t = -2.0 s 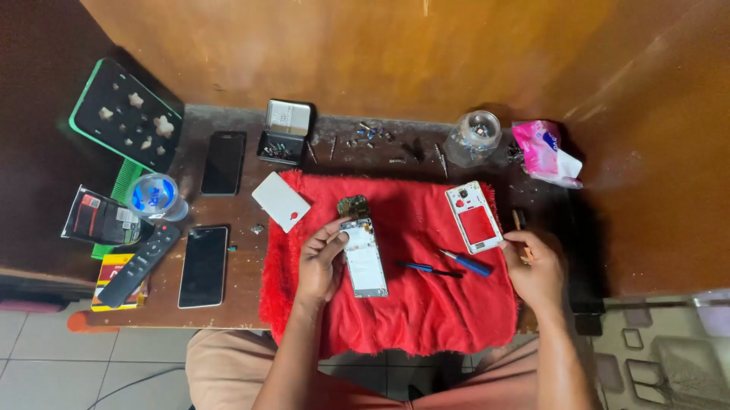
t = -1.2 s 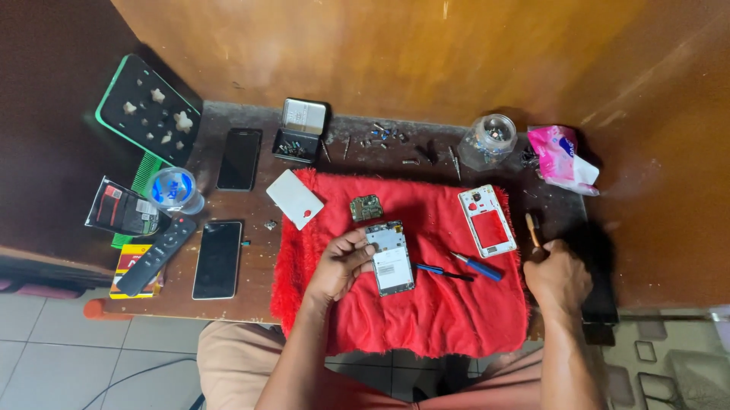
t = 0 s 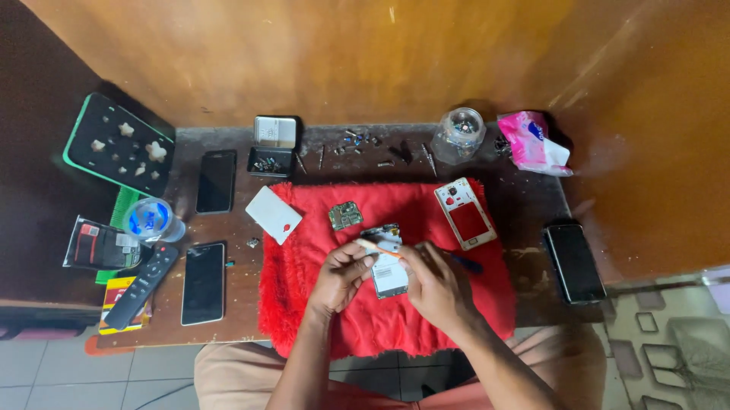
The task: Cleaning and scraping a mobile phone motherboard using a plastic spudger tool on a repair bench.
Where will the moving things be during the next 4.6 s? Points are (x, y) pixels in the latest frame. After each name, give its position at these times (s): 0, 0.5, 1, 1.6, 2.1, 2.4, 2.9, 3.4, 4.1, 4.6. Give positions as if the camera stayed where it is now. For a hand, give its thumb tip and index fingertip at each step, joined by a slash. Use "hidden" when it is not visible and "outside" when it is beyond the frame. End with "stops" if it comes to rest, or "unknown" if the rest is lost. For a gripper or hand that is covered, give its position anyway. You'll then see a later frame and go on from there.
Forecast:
orange toothbrush: (386, 252) (388, 255) (390, 246) (399, 240) (395, 254) (387, 255) (399, 250) (401, 261) (406, 253) (409, 251)
right hand: (405, 263)/(398, 257) (402, 263)/(396, 260) (404, 255)/(401, 252) (414, 249)/(410, 246) (408, 260)/(404, 260) (402, 261)/(397, 261) (414, 257)/(410, 256) (413, 266)/(411, 264) (419, 260)/(414, 259) (421, 259)/(417, 257)

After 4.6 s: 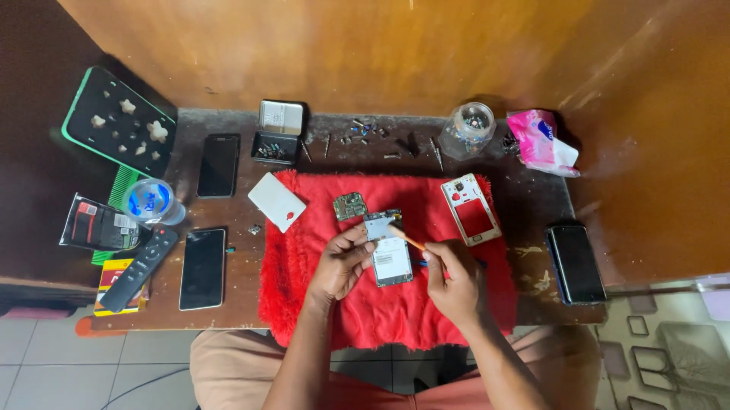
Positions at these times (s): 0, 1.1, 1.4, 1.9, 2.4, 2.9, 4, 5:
opened phone body with white label: (389, 248) (387, 246) (387, 251) (385, 246) (382, 245) (380, 245) (375, 239) (375, 236)
orange toothbrush: (415, 244) (417, 248) (415, 245) (410, 248) (422, 251) (420, 254) (432, 266) (422, 274)
left hand: (376, 246)/(378, 221) (372, 248)/(374, 220) (380, 254)/(374, 222) (376, 249)/(373, 221) (372, 248)/(370, 223) (366, 247)/(366, 229) (365, 240)/(362, 219) (362, 240)/(351, 215)
right hand: (427, 252)/(423, 250) (428, 255)/(424, 254) (426, 251)/(422, 249) (424, 255)/(418, 253) (434, 259)/(429, 257) (436, 264)/(432, 261) (449, 275)/(446, 276) (439, 285)/(435, 280)

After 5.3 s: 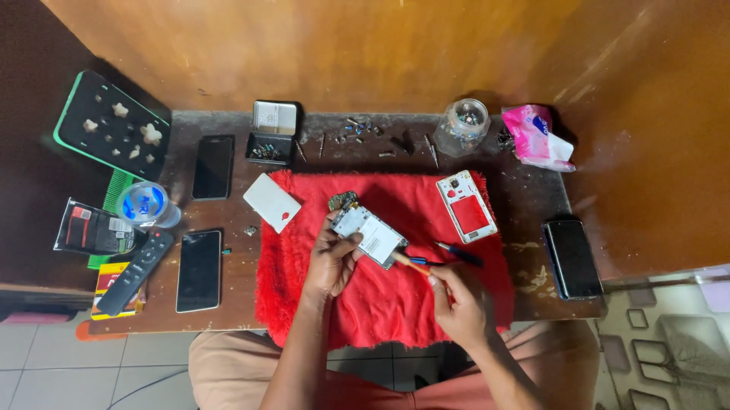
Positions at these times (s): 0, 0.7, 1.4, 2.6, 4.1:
orange toothbrush: (420, 269) (414, 271) (426, 257) (427, 252) (418, 265)
left hand: (357, 239)/(345, 214) (358, 239)/(349, 214) (363, 245)/(359, 212) (366, 251)/(369, 219) (332, 250)/(339, 197)
right hand: (436, 278)/(430, 274) (431, 279)/(425, 275) (437, 268)/(435, 266) (427, 258)/(436, 262) (424, 269)/(429, 276)

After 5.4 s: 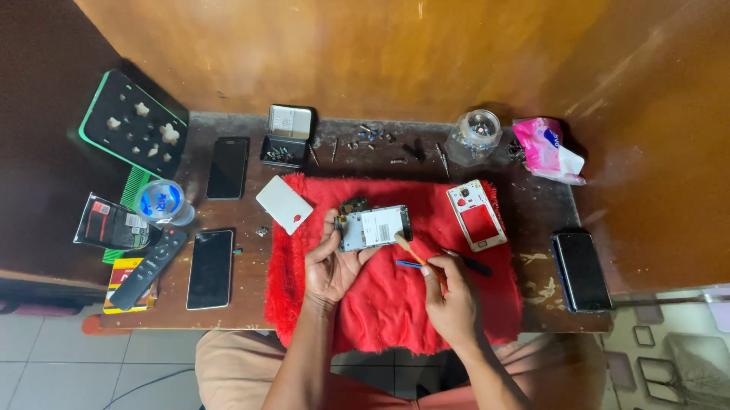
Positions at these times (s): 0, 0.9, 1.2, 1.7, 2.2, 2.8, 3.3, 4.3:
orange toothbrush: (416, 257) (410, 262) (410, 259) (398, 269) (418, 257) (400, 267) (414, 257) (423, 255)
left hand: (337, 235)/(335, 213) (355, 255)/(341, 226) (352, 256)/(348, 214) stops
right hand: (429, 269)/(430, 264) (421, 274)/(421, 269) (422, 273)/(423, 268) (408, 281)/(410, 275) (429, 270)/(431, 264) (411, 279)/(410, 273) (424, 270)/(425, 264) (434, 270)/(435, 264)

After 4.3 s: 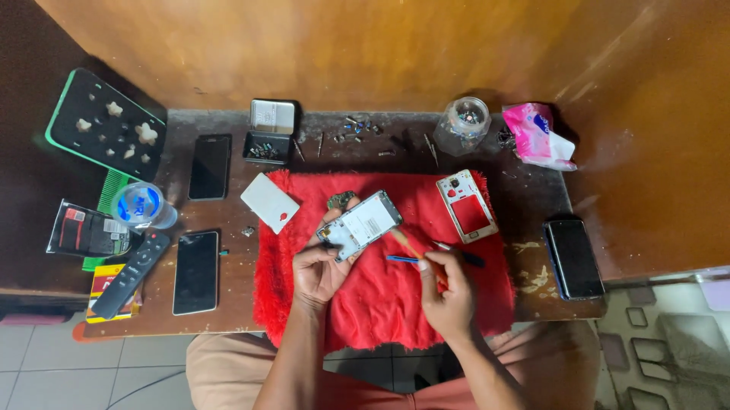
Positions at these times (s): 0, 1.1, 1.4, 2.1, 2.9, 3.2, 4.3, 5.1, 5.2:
opened phone body with white label: (359, 225) (365, 229) (366, 231) (373, 237) (373, 234) (370, 235) (367, 228) stops
orange toothbrush: (413, 251) (435, 237) (437, 238) (443, 234) (443, 240) (441, 257) (399, 264) (395, 261) (386, 270)
left hand: (337, 255)/(339, 213) (337, 262)/(345, 215) (337, 261)/(348, 215) (341, 257)/(361, 212) (341, 255)/(360, 210) (340, 253)/(359, 209) (339, 244)/(341, 214) (349, 253)/(343, 221) (345, 251)/(343, 222)
right hand: (424, 266)/(425, 259) (440, 247)/(440, 243) (442, 246)/(442, 244) (448, 240)/(448, 237) (446, 247)/(446, 243) (443, 265)/(444, 262) (410, 277)/(412, 273) (407, 273)/(407, 270) (398, 281)/(400, 277)

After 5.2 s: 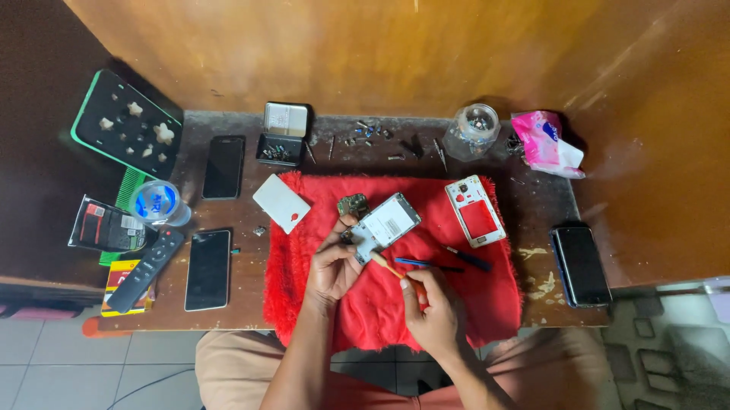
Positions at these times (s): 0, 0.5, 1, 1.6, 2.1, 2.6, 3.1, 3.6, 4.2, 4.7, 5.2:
opened phone body with white label: (381, 227) (380, 226) (378, 225) (379, 225) (378, 225) (377, 225) (377, 223) (368, 224) (358, 216) stops
orange toothbrush: (395, 271) (409, 262) (400, 272) (391, 276) (397, 269) (382, 282) (381, 276) (387, 279) (391, 268) (403, 258) (407, 257)
left hand: (355, 251)/(353, 223) (351, 248)/(349, 227) (335, 249)/(347, 224) (334, 249)/(350, 224) (333, 248)/(347, 224) (332, 248)/(349, 224) (337, 250)/(349, 224) (350, 241)/(353, 204) (355, 238)/(347, 205) (369, 240)/(352, 214) (358, 233)/(355, 207)
right hand: (407, 282)/(408, 279) (421, 275)/(422, 271) (411, 283)/(414, 280) (403, 285)/(405, 283) (409, 280)/(410, 278) (394, 290)/(394, 291) (395, 285)/(396, 287) (401, 291)/(402, 287) (402, 280)/(402, 275) (416, 271)/(416, 266) (419, 269)/(418, 266)

